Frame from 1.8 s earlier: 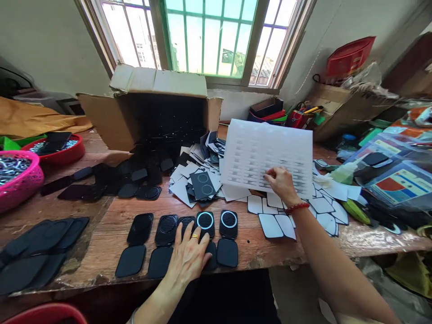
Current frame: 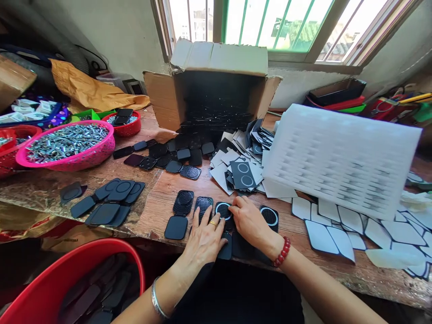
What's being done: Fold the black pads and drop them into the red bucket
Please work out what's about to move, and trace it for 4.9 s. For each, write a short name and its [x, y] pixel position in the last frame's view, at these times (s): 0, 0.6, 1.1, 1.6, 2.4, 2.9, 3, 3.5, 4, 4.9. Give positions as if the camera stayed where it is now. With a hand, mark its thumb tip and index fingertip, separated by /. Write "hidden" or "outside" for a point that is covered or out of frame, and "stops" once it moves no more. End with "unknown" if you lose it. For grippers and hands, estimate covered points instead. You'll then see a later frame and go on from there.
black adhesive cover with embossed circle: [198, 283] [199, 265] [198, 266] [168, 272] [172, 282] [173, 284] [173, 284] [173, 258] [163, 256] [158, 273]
left hand: [224, 238]/[225, 218] [221, 229]/[228, 214] [220, 230]/[228, 218] [199, 225]/[199, 210] [200, 238]/[204, 219] [200, 237]/[204, 219] [198, 236]/[204, 219] [197, 229]/[202, 219] [189, 224]/[192, 213] [182, 228]/[185, 212]
right hand: [232, 211]/[227, 216] [340, 186]/[328, 184] [352, 186]/[343, 186] [367, 189]/[360, 186] [206, 197]/[203, 198] [211, 204]/[205, 210] [211, 206]/[206, 213] [345, 166]/[341, 157] [361, 166]/[353, 162] [191, 190]/[189, 190]

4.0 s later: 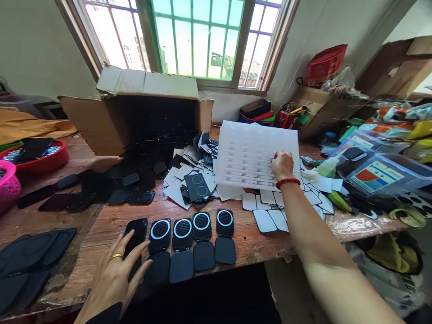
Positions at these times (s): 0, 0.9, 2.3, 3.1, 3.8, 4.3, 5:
black adhesive cover with embossed circle: [107, 315] outside outside outside outside [129, 315] [134, 314]
left hand: [142, 258]/[147, 243] [135, 267]/[138, 246] [135, 260]/[140, 241] [204, 265]/[204, 236] [185, 262]/[188, 235] [172, 244]/[174, 225] [172, 239]/[176, 224]
right hand: [276, 159]/[271, 158] [141, 218]/[139, 219] [201, 228]/[199, 232] [218, 234]/[213, 217] [190, 196]/[196, 187] [195, 192]/[197, 178] [147, 284]/[138, 296]

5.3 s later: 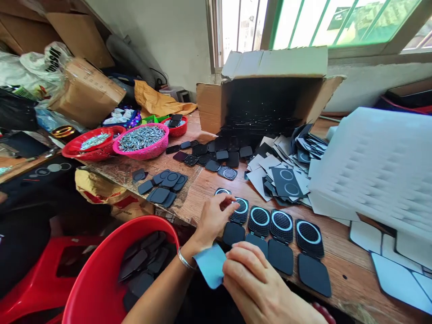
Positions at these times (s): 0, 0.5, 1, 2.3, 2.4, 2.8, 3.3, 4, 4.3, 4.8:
black hinged pad: [221, 197] [215, 205] [215, 221] [245, 243] [245, 243] [243, 243] [242, 243] [243, 244] [242, 243] [241, 240]
silver ring: [223, 193] [222, 193] [234, 211] hidden hidden hidden hidden hidden hidden hidden
black adhesive cover with embossed circle: [211, 265] [228, 214] [245, 218] [266, 235] [266, 235] [264, 235] [263, 236] [262, 237] [261, 236] [260, 234]
left hand: [236, 202]/[234, 200] [216, 216]/[209, 195] [219, 218]/[222, 216] [247, 235]/[249, 235] [247, 235]/[248, 236] [249, 233]/[245, 233] [245, 232]/[244, 232] [247, 234]/[244, 236] stops
right hand: [228, 283]/[219, 290] [246, 212]/[249, 221] [260, 213]/[262, 217] [275, 227]/[279, 232] [274, 228]/[279, 232] [272, 231]/[278, 234] [273, 229]/[277, 234] [270, 232]/[277, 234] [269, 232]/[276, 235] [268, 228]/[278, 236]

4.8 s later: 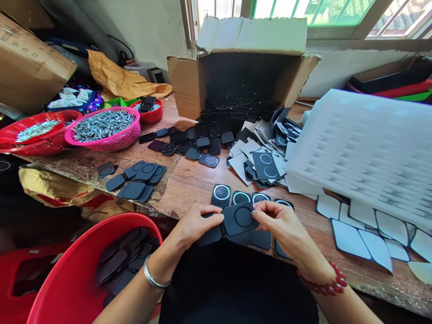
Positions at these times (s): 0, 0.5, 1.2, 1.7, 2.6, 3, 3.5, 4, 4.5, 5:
black hinged pad: [222, 228] [224, 227] [224, 225] [225, 223] [145, 188] [121, 178] stops
black adhesive cover with embossed circle: [240, 219] [240, 218] [237, 216] [239, 218] [152, 180] [128, 169] stops
black adhesive cover with embossed circle: [269, 171] [269, 171] [269, 171] [269, 171] [269, 171] [269, 171] [267, 170] [248, 189] [236, 201] [206, 228]
black adhesive cover with embossed circle: [264, 159] [264, 159] [264, 159] [264, 159] [264, 159] [264, 159] [264, 157] [244, 167] [226, 188] [203, 172]
white backing sheet with black border: [266, 165] [266, 165] [266, 165] [266, 165] [266, 165] [266, 165] [266, 164] [247, 178] [232, 197] [209, 183]
left hand: [227, 218]/[229, 222] [228, 218]/[229, 222] [228, 218]/[232, 218] [233, 230]/[231, 230] unknown
right hand: [249, 212]/[258, 218] [253, 212]/[257, 219] [253, 208]/[265, 213] [241, 199]/[245, 213] [233, 216]/[231, 222] [278, 198]/[274, 201] [262, 176]/[271, 167] [259, 183]/[265, 175] [243, 194]/[240, 193] [226, 236]/[213, 237]

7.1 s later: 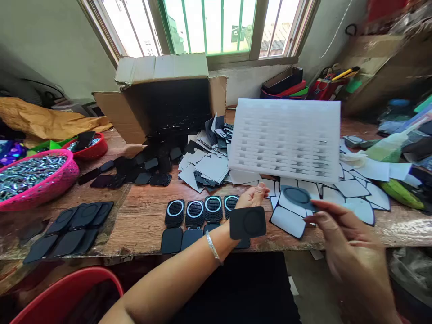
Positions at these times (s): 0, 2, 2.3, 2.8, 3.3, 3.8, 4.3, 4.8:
black hinged pad: [173, 227] hidden [173, 247] [173, 249] [170, 252] [167, 251] [163, 248] [163, 245]
black adhesive cover with embossed circle: [248, 222] hidden [138, 267] [140, 268] [138, 271] [137, 271] [139, 273] [142, 277]
black adhesive cover with embossed circle: [299, 198] [144, 227] [151, 227] [151, 231] [150, 235] [151, 233] [151, 229] [145, 228]
right hand: [314, 211]/[310, 201] [197, 214]/[210, 221] [200, 217]/[213, 226] [200, 221]/[211, 228] [199, 222]/[210, 228] stops

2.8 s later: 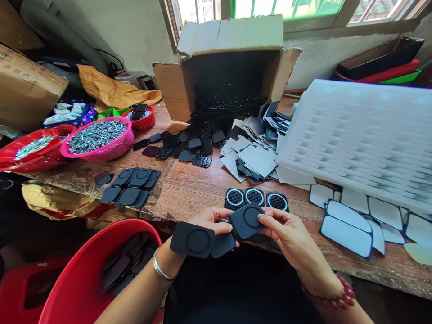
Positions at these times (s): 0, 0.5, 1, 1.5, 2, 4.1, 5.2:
black hinged pad: [232, 235] [231, 237] [230, 236] [228, 232] [226, 228] [85, 180] [119, 182]
black adhesive cover with embossed circle: [193, 239] [191, 241] [191, 241] [192, 243] [194, 247] [111, 197] [213, 242]
black adhesive cover with embossed circle: [248, 220] [244, 222] [243, 220] [240, 215] [233, 212] hidden [126, 173]
left hand: [241, 229]/[248, 219] [240, 231]/[247, 220] [239, 228]/[245, 219] [241, 222]/[243, 219] [235, 220]/[243, 218] [114, 179]/[114, 178] [228, 181]/[226, 181]
right hand: [257, 214]/[264, 224] [255, 215]/[261, 224] [255, 215]/[261, 224] [252, 213]/[260, 224] [251, 212]/[258, 223] [231, 220]/[234, 226] [240, 264]/[232, 270]

